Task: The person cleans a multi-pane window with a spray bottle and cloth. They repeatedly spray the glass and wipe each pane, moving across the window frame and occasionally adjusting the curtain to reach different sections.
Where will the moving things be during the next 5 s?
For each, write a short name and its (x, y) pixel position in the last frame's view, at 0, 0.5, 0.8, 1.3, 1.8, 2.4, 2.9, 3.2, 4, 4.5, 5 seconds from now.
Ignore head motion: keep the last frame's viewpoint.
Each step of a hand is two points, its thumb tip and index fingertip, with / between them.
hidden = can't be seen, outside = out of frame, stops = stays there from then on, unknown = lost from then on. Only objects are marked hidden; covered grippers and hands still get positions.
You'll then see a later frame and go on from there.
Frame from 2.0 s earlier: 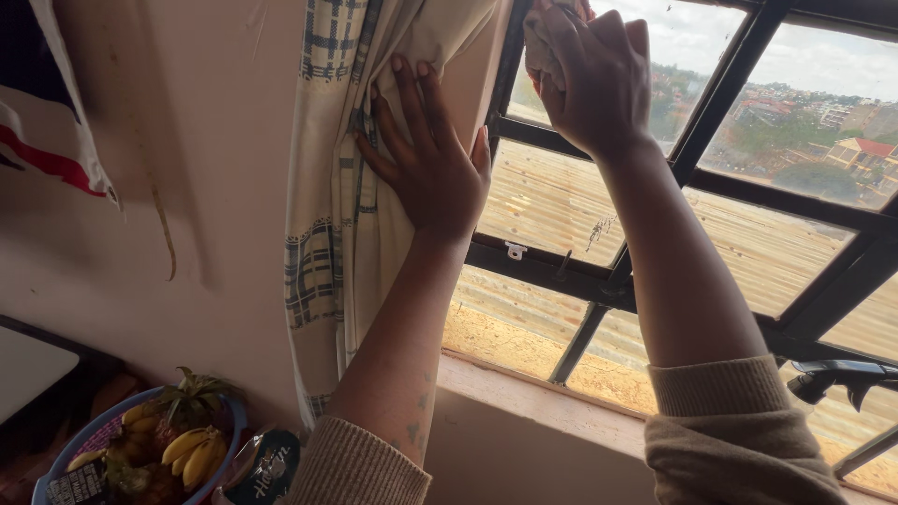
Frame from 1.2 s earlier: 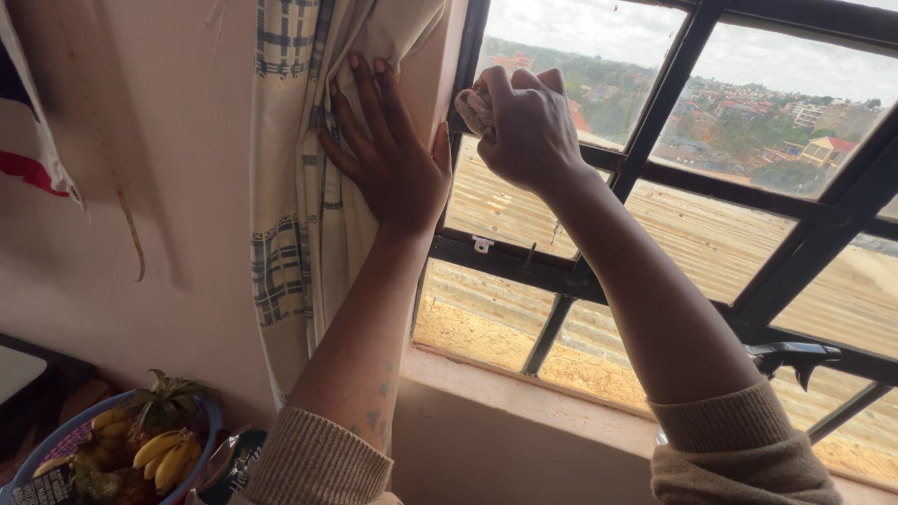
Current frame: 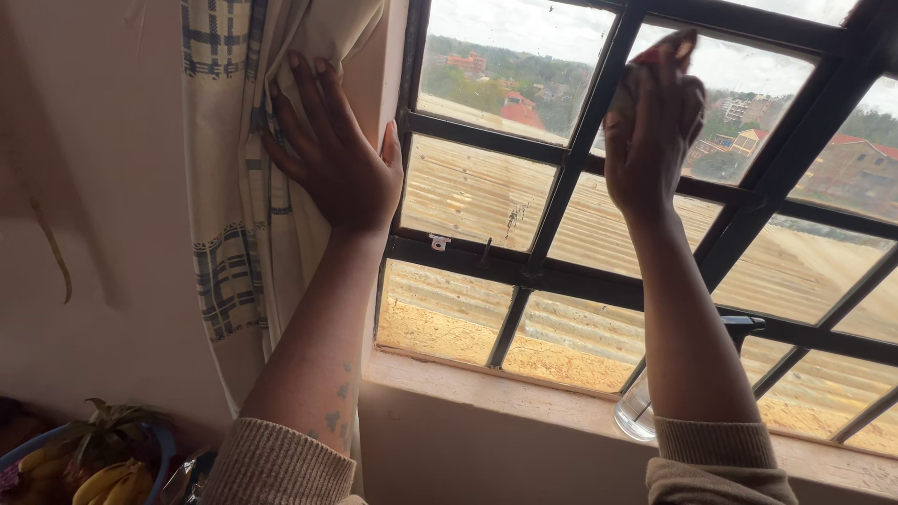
beige and red cleaning cloth: (657, 73) (651, 72) (644, 67) (718, 85) (692, 142) (674, 137) (609, 130) (685, 141) (591, 238) (614, 231) (650, 204)
left hand: (387, 122)/(318, 67) (382, 123)/(316, 67) (381, 121)/(316, 71) (378, 129)/(317, 67) (382, 133)/(320, 73) (366, 133)/(306, 75) (370, 132)/(309, 73) (368, 134)/(309, 73) (371, 137)/(315, 85) stops
right hand: (636, 113)/(656, 66) (633, 96)/(632, 52) (642, 97)/(654, 51) (691, 108)/(726, 63) (683, 142)/(729, 134) (652, 137)/(666, 125) (613, 144)/(597, 135) (692, 157)/(667, 149) (591, 251)/(588, 240) (594, 237)/(611, 225) (612, 205)/(640, 191)

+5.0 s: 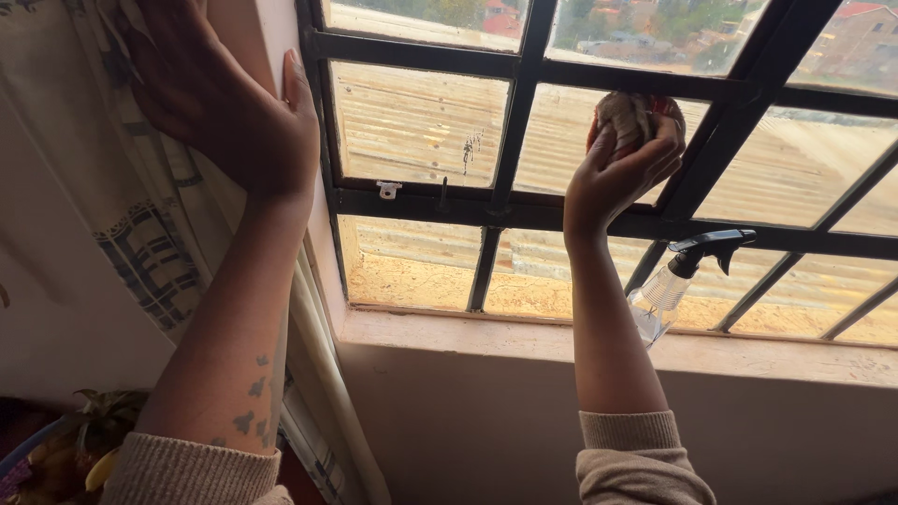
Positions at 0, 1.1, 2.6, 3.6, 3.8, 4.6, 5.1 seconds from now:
beige and red cleaning cloth: (636, 123) (513, 149) (458, 182) (469, 142) (464, 170) (493, 299) (539, 301)
left hand: (289, 74)/(178, 4) (301, 79)/(201, 31) (305, 77)/(226, 53) (277, 76)/(180, 40) (273, 71)/(170, 35) (277, 81)/(189, 44) (280, 78)/(180, 33)
right hand: (592, 129)/(623, 108) (497, 172)/(507, 167) (463, 183)/(473, 185) (437, 154)/(437, 153) (447, 179)/(453, 192) (529, 278)/(506, 261) (565, 292)/(572, 291)

